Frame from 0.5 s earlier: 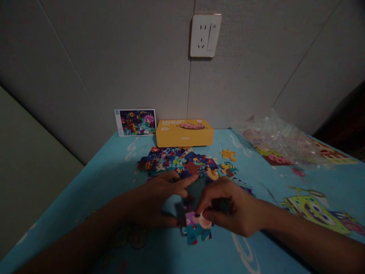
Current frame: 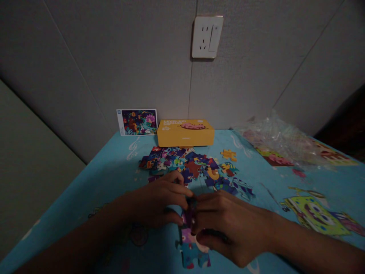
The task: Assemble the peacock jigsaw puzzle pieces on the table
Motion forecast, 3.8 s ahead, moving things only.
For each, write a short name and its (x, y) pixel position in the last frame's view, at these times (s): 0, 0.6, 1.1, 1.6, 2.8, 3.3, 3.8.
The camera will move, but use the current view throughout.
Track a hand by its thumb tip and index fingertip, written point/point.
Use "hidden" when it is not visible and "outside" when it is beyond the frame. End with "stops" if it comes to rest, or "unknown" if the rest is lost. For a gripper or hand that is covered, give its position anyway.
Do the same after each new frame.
pink and teal puzzle piece: (194, 247) (194, 251) (193, 256) (195, 259) (190, 254) stops
purple peacock puzzle piece: (189, 219) (187, 221) (186, 227) (188, 231) (187, 224) (190, 226) (191, 224)
left hand: (186, 224)/(187, 220) (187, 231)/(187, 220) (186, 230)/(182, 221) (190, 245)/(186, 225) (185, 236)/(186, 244) (182, 241)/(188, 241) (182, 245)/(186, 247)
right hand: (203, 242)/(198, 246) (201, 248)/(199, 242) (200, 248)/(197, 246) (200, 248)/(204, 242) (191, 242)/(203, 235) (201, 242)/(210, 242) (204, 243)/(210, 253)

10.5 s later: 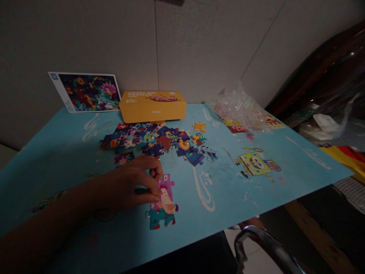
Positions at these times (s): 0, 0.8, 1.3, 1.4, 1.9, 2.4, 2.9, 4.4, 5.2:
left hand: (159, 197)/(157, 202) (157, 215)/(167, 187) (154, 201)/(169, 190) (153, 198)/(169, 189) (159, 198)/(167, 188) (156, 185)/(166, 190) (150, 158)/(153, 148) (142, 147)/(141, 134) (123, 134)/(122, 128)

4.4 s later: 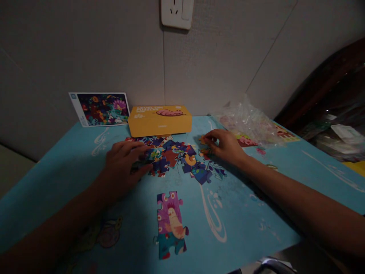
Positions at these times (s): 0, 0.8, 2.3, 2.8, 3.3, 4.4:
blue puzzle piece with orange curve: (190, 161) (190, 161) (190, 161) (189, 159) (189, 154) (201, 145)
left hand: (148, 161)/(148, 148) (131, 148)/(130, 141) (133, 146)/(135, 140) (144, 159)/(141, 150) (152, 165)/(156, 146) (158, 172)/(159, 149)
right hand: (207, 141)/(204, 142) (215, 137)/(212, 136) (202, 148)/(201, 147) (191, 167)/(190, 151) (191, 153)/(195, 153) (200, 138)/(199, 141)

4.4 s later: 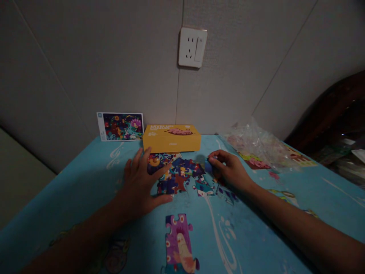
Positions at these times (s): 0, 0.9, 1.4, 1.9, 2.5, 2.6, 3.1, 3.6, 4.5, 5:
red-brown puzzle piece: (180, 182) (194, 158) (203, 158) hidden hidden hidden hidden hidden hidden hidden
light blue striped puzzle piece: hidden hidden hidden (177, 186) (176, 178) (171, 170) (169, 175) stops
indigo and orange puzzle piece: hidden hidden hidden hidden hidden hidden hidden hidden (131, 168) (126, 157)
left hand: (167, 191)/(169, 166) (160, 179)/(161, 165) (159, 178)/(167, 168) (166, 196)/(175, 186) (166, 181)/(170, 178) (163, 175)/(166, 171) (147, 179)/(151, 159) (134, 185)/(136, 172) (137, 175)/(140, 162) (126, 160)/(128, 150)
right hand: (209, 158)/(208, 160) (197, 169)/(198, 163) (188, 200)/(181, 185) (198, 171)/(198, 162) (204, 163)/(203, 158) (204, 164)/(202, 159) (195, 178)/(192, 167) (196, 176)/(193, 171) stops

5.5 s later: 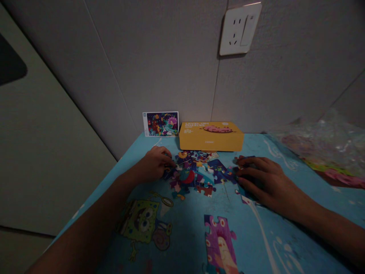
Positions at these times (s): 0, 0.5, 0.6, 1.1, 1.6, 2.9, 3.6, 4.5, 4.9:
yellow and navy puzzle piece: hidden hidden hidden hidden hidden (197, 169) (197, 170) (199, 172) (208, 176)
left hand: (162, 165)/(173, 169) (174, 181)/(175, 174) (173, 183)/(172, 177) (185, 188)/(187, 162) (187, 180)/(186, 166) (181, 167)/(178, 158) (192, 184)/(190, 174) (187, 185)/(197, 174) (189, 184)/(199, 175)
right hand: (240, 179)/(235, 176) (240, 179)/(235, 175) (240, 179)/(235, 175) (240, 179)/(235, 174) (239, 177)/(235, 176) (226, 164)/(219, 157) (204, 195)/(201, 175) (208, 184)/(201, 172) (206, 181)/(206, 174)

